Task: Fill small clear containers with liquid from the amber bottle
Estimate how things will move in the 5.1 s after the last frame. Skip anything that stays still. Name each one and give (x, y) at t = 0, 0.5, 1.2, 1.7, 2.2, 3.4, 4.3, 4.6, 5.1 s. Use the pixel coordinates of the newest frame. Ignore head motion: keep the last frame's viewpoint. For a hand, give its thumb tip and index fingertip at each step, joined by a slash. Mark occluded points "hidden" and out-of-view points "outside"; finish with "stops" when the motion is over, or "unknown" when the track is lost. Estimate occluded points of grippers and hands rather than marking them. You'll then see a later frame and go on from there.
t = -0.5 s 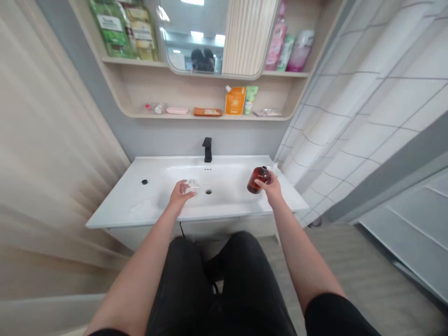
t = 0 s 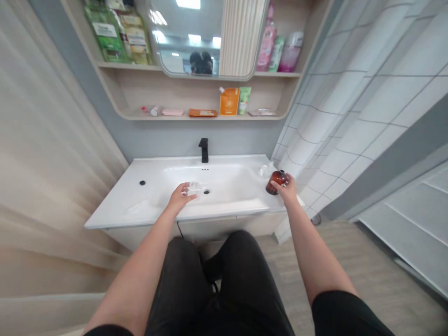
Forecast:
small clear container: (194, 189) (201, 192) (206, 191) (208, 191) (207, 191) (207, 194) stops
white pump cap: (137, 206) (137, 206) (137, 206) (139, 203) (192, 186) (201, 191) stops
left hand: (197, 195)/(190, 186) (201, 200)/(197, 187) (183, 192)/(181, 188) (145, 206)/(141, 205) (191, 184)/(190, 187) (200, 192)/(202, 192) (199, 195)/(202, 189) stops
right hand: (273, 181)/(285, 175) (201, 204)/(203, 184) (200, 198)/(205, 187) (201, 198)/(206, 187) (202, 198)/(208, 186) (203, 201)/(204, 186) stops

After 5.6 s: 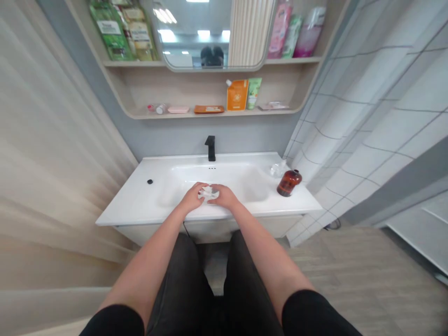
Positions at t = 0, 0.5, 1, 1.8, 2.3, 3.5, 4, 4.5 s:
small clear container: (212, 194) (213, 194) (215, 193) (168, 182) (135, 190) stops
small clear container: (277, 171) (277, 171) (277, 171) (277, 171) (277, 171) hidden (261, 163) (208, 190)
white pump cap: (204, 192) (205, 191) (207, 192) (160, 181) (126, 187) stops
white pump cap: (283, 163) (283, 163) (283, 163) (283, 163) (283, 163) hidden (264, 154) (209, 182)
left hand: (206, 196)/(208, 186) (206, 196)/(207, 187) (208, 195)/(209, 193) (171, 187)/(160, 180) (143, 194)/(120, 188) (206, 198)/(202, 202) (206, 198)/(202, 200) (217, 197)/(208, 181)
right hand: (208, 203)/(208, 187) (208, 202)/(209, 186) (209, 201)/(210, 186) (211, 191)/(211, 187) (212, 192)/(212, 189) unknown

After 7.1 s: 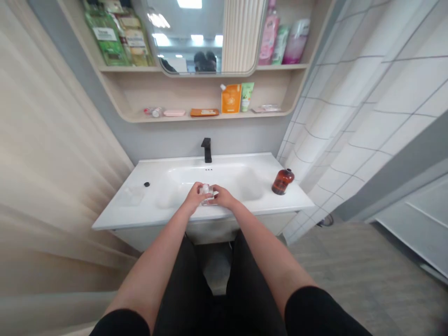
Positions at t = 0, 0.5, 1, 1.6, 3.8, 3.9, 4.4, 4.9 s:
white pump cap: (205, 189) (205, 188) (206, 187) (199, 188) (130, 215) (134, 212) (132, 208) (132, 208)
left hand: (212, 195)/(206, 187) (212, 195)/(206, 187) (212, 195)/(205, 186) (206, 188)/(206, 180) (137, 213)/(132, 210) (140, 210)/(135, 206) (212, 198)/(207, 183) (210, 194)/(204, 185)
right hand: (206, 204)/(208, 193) (206, 204)/(209, 193) (205, 204)/(208, 193) (207, 204)/(210, 193) (207, 202)/(211, 191) (207, 202)/(211, 191) (208, 200)/(211, 189) (208, 199)/(211, 182)

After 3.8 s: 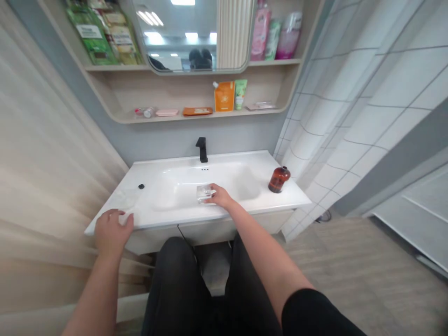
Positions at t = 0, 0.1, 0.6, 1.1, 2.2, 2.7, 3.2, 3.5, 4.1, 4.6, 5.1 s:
amber bottle: (279, 179) (279, 179) (279, 179) (279, 179) (261, 178) (215, 187) (214, 189) (211, 190) stops
small clear container: (204, 194) (204, 193) (204, 190) (202, 189) (198, 187) (192, 183) stops
left hand: (131, 216)/(125, 213) (133, 213)/(128, 209) (208, 198)/(202, 184) (206, 194)/(200, 185) (203, 192)/(195, 182) (197, 189)/(188, 180) (197, 191)/(189, 179) (197, 191)/(190, 182) (198, 193)/(191, 183) (199, 194)/(191, 181) (198, 193)/(189, 180)
right hand: (203, 202)/(207, 192) (203, 203)/(206, 191) (203, 200)/(206, 189) (204, 200)/(206, 182) (252, 183)/(263, 174) (209, 195)/(213, 181) (209, 197)/(212, 183) (209, 200)/(209, 184) stops

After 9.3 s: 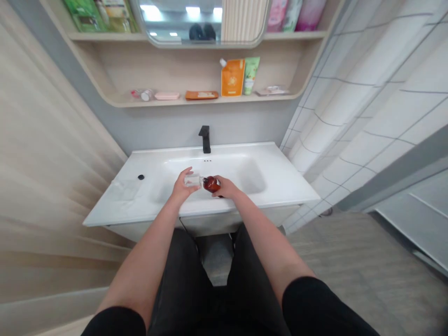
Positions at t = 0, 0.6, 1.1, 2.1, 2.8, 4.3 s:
small clear container: (193, 180) (192, 181) (192, 181) (193, 176) (197, 169) (205, 164)
left hand: (200, 187)/(192, 169) (200, 187)/(192, 170) (200, 187)/(193, 171) (201, 182)/(196, 165) (202, 178)/(201, 160) (205, 174)/(210, 156)

